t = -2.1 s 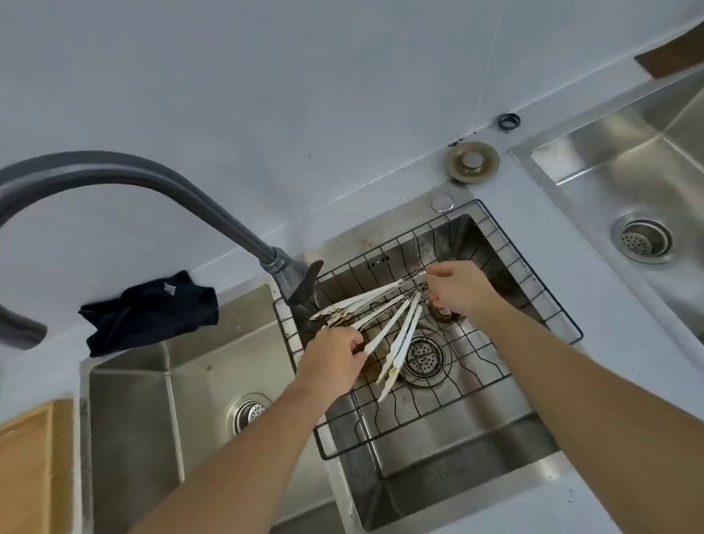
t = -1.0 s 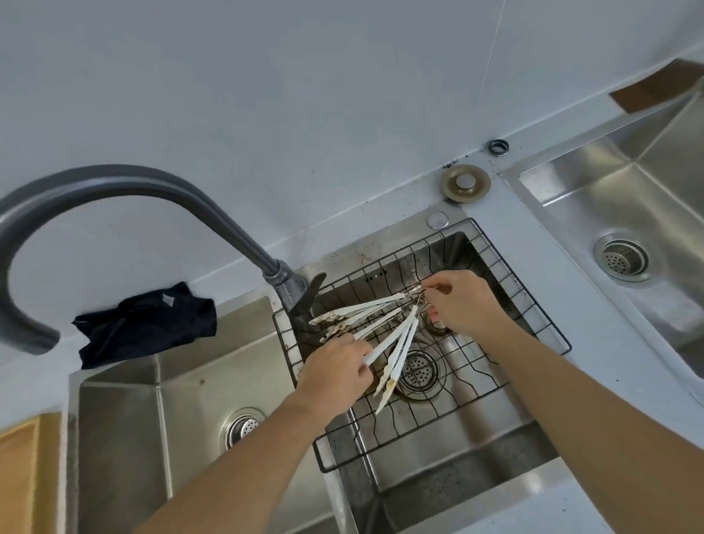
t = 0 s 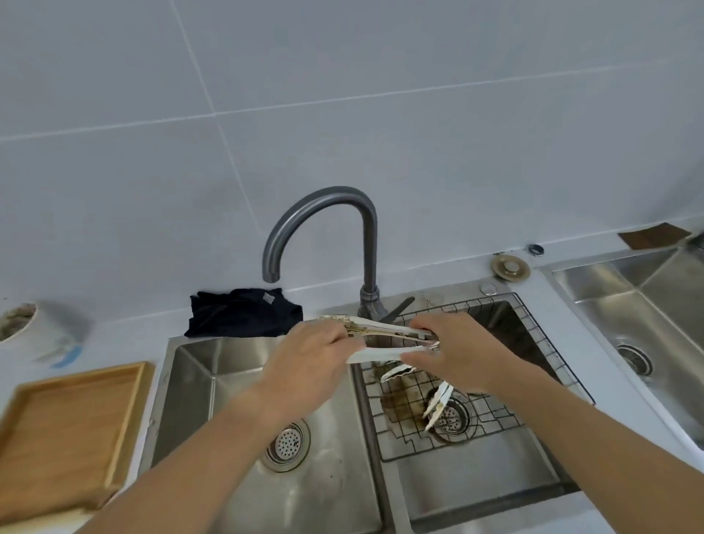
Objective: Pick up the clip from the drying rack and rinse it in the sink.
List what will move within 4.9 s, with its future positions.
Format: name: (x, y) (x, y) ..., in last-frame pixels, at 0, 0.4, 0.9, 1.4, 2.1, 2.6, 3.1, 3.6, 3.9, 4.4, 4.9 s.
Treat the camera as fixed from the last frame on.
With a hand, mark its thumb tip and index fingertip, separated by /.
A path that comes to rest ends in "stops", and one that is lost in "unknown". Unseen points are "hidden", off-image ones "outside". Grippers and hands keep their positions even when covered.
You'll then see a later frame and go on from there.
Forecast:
white tongs with metal hinge: (380, 339) (328, 341) (280, 352) (284, 370) (277, 372) (277, 378) (270, 383) (285, 363) (286, 347) stops
gray faucet lever handle: (397, 309) (397, 309) (397, 309) (397, 309) (383, 315) (379, 315) (368, 313) (321, 313) stops
left hand: (340, 355)/(360, 343) (283, 388)/(290, 383) (271, 360)/(277, 357) (282, 360)/(283, 358) (275, 364)/(276, 361) (275, 370)/(275, 370) (270, 377)/(270, 376) (285, 357)/(282, 355) (295, 345)/(292, 346) (274, 328)/(266, 328) (262, 332)/(261, 327)
right hand: (399, 353)/(403, 342) (357, 356)/(361, 363) (300, 372)/(300, 385) (296, 381)/(294, 392) (409, 312)/(404, 318) (393, 313)/(403, 314) (391, 314)/(400, 317) (323, 336)/(323, 343) (292, 340)/(299, 364) (289, 340)/(295, 358) (295, 348)/(294, 346)

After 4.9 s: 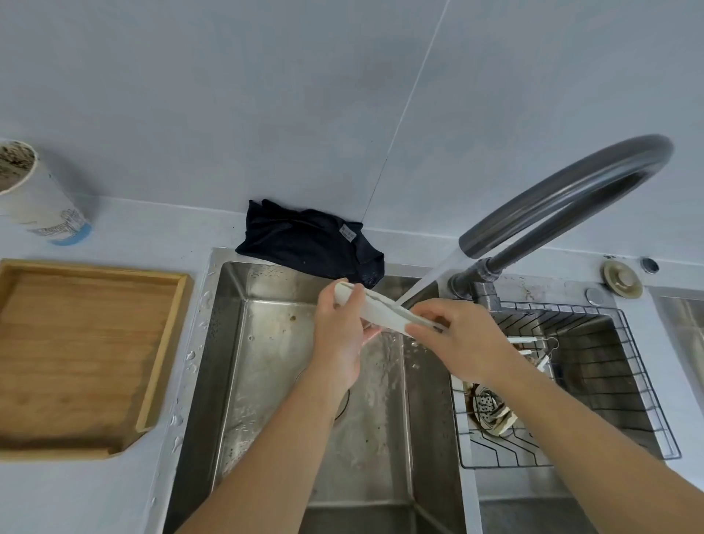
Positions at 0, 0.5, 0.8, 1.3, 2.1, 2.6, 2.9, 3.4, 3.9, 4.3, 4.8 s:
white tongs with metal hinge: (388, 313) (370, 305) (403, 315) (417, 327) (402, 316) (395, 304) (385, 285) (396, 293) (409, 302) (427, 319) (430, 325)
left hand: (358, 287)/(354, 278) (345, 279)/(339, 279) (363, 290)/(371, 288) (424, 315)/(382, 291) (383, 271)/(365, 269) (329, 268)/(357, 269) (396, 310)/(390, 288) (386, 296)/(384, 283) (381, 284)/(389, 299) (404, 314)/(406, 299) (380, 291)/(396, 291)
right hand: (407, 324)/(401, 319) (390, 310)/(386, 298) (430, 325)/(423, 314) (435, 351)/(436, 327) (431, 330)/(414, 348) (429, 322)/(409, 345) (421, 296)/(406, 344) (428, 310)/(391, 334) (443, 324)/(420, 363) (466, 340)/(418, 357) (477, 338)/(430, 356)

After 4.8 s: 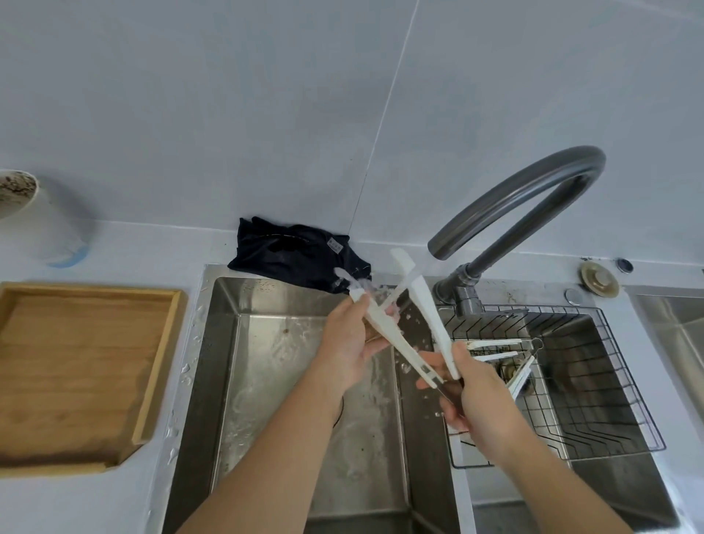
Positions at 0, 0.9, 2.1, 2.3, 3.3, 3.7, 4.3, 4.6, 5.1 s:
white tongs with metal hinge: (414, 328) (354, 290) (397, 324) (398, 322) (420, 350) (422, 342) (397, 354) (412, 361) (398, 396)
left hand: (365, 298)/(381, 297) (302, 267)/(325, 274) (372, 297)/(376, 298) (367, 302)/(372, 307) (371, 286)/(385, 290) (367, 288)/(375, 293) (369, 332)/(380, 327) (389, 333)/(393, 334) (371, 369)/(375, 374)
right hand: (457, 338)/(414, 357) (368, 310)/(362, 305) (415, 337)/(389, 364) (416, 335)/(390, 367) (437, 347)/(399, 365) (423, 362)/(444, 334) (417, 371)/(403, 358) (431, 374)/(418, 373) (429, 415)/(419, 415)

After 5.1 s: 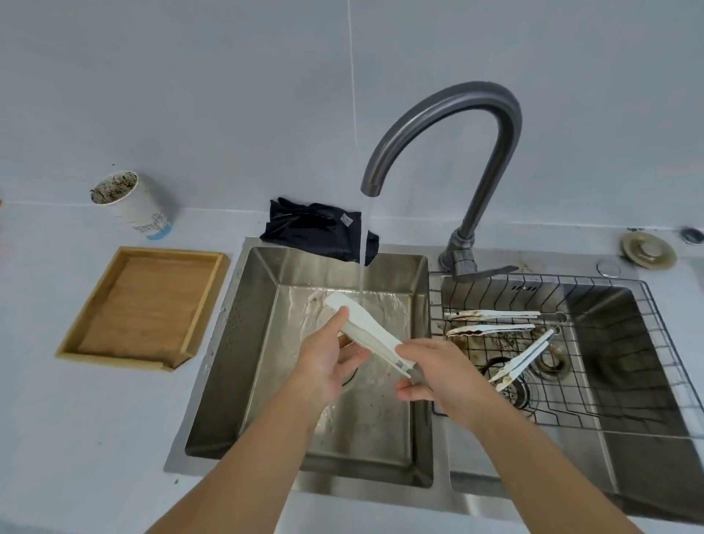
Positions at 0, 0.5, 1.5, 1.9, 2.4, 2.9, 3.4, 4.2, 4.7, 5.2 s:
white tongs with metal hinge: (371, 335) (312, 338) (191, 318) (189, 323) (245, 349) (271, 372) (278, 379) (280, 369) stops
left hand: (350, 310)/(359, 320) (289, 312)/(300, 321) (155, 295)/(164, 297) (164, 303)/(157, 294) (230, 342)/(241, 323) (261, 359)/(269, 355) (260, 361)/(269, 371) (248, 352)/(267, 366) (227, 340)/(251, 357) (276, 318)/(303, 334)
right hand: (393, 349)/(386, 350) (329, 355)/(325, 354) (207, 339)/(197, 330) (205, 347)/(204, 326) (257, 374)/(261, 350) (287, 377)/(273, 388) (302, 364)/(283, 395) (319, 366)/(302, 382) (346, 359)/(321, 367) (418, 337)/(387, 345)

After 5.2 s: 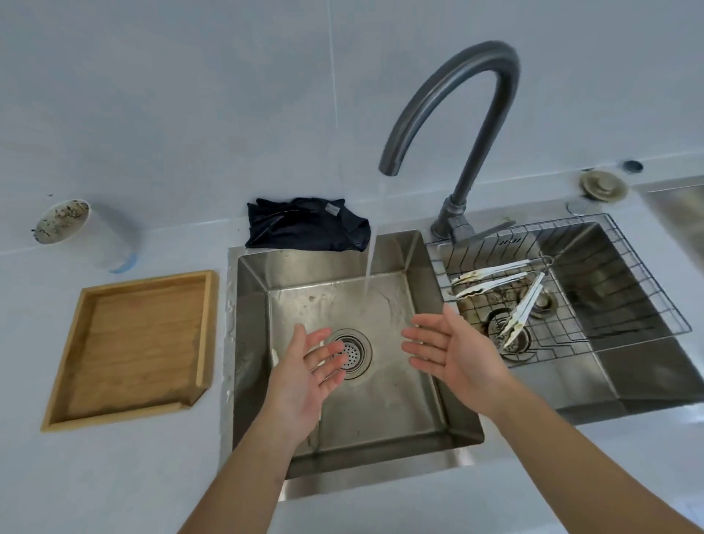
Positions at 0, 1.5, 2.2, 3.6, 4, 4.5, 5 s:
white tongs with metal hinge: (512, 290) (512, 290) (512, 288) (523, 284) (501, 281) (449, 271) (412, 271)
left hand: (303, 323)/(332, 332) (521, 310)/(492, 263) (514, 332)/(481, 264) (494, 290)/(501, 271) (469, 287)/(476, 265) (387, 259)/(390, 247) (366, 248)/(367, 235)
right hand: (447, 307)/(417, 322) (564, 273)/(546, 250) (559, 277)/(523, 261) (551, 288)/(533, 268) (527, 278)/(513, 260) (481, 281)/(485, 288) (434, 282)/(440, 305)

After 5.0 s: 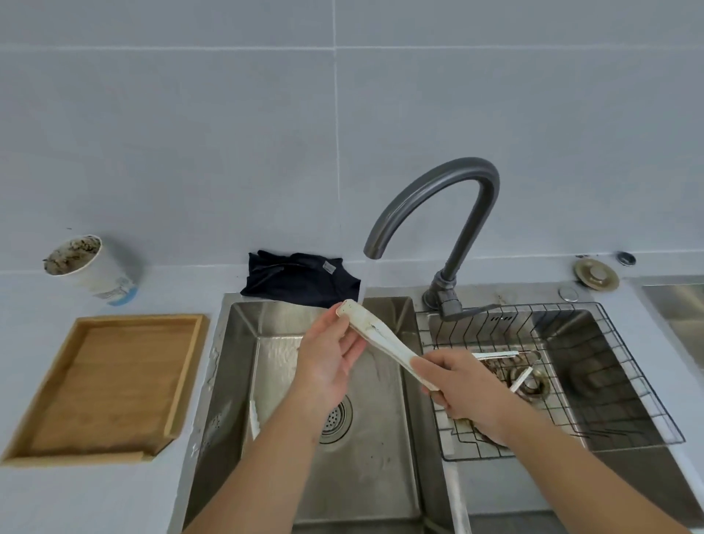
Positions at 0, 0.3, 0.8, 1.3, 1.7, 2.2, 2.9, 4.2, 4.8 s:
white tongs with metal hinge: (391, 344) (376, 335) (377, 327) (374, 332) (379, 328) (372, 329) (372, 321) (371, 312) (378, 316)
left hand: (349, 316)/(352, 302) (379, 327)/(331, 288) (357, 294)/(348, 284) (372, 299)/(348, 287) (391, 313)/(349, 282) (394, 313)/(345, 286) (394, 317)/(330, 274) (355, 302)/(353, 298) (349, 295)/(350, 304)
right hand: (409, 360)/(414, 384) (391, 353)/(395, 376) (395, 347)/(400, 371) (382, 356)/(396, 356) (385, 353)/(401, 359) (378, 358)/(396, 356) (380, 346)/(389, 347) (381, 350)/(376, 326) (391, 353)/(383, 322)

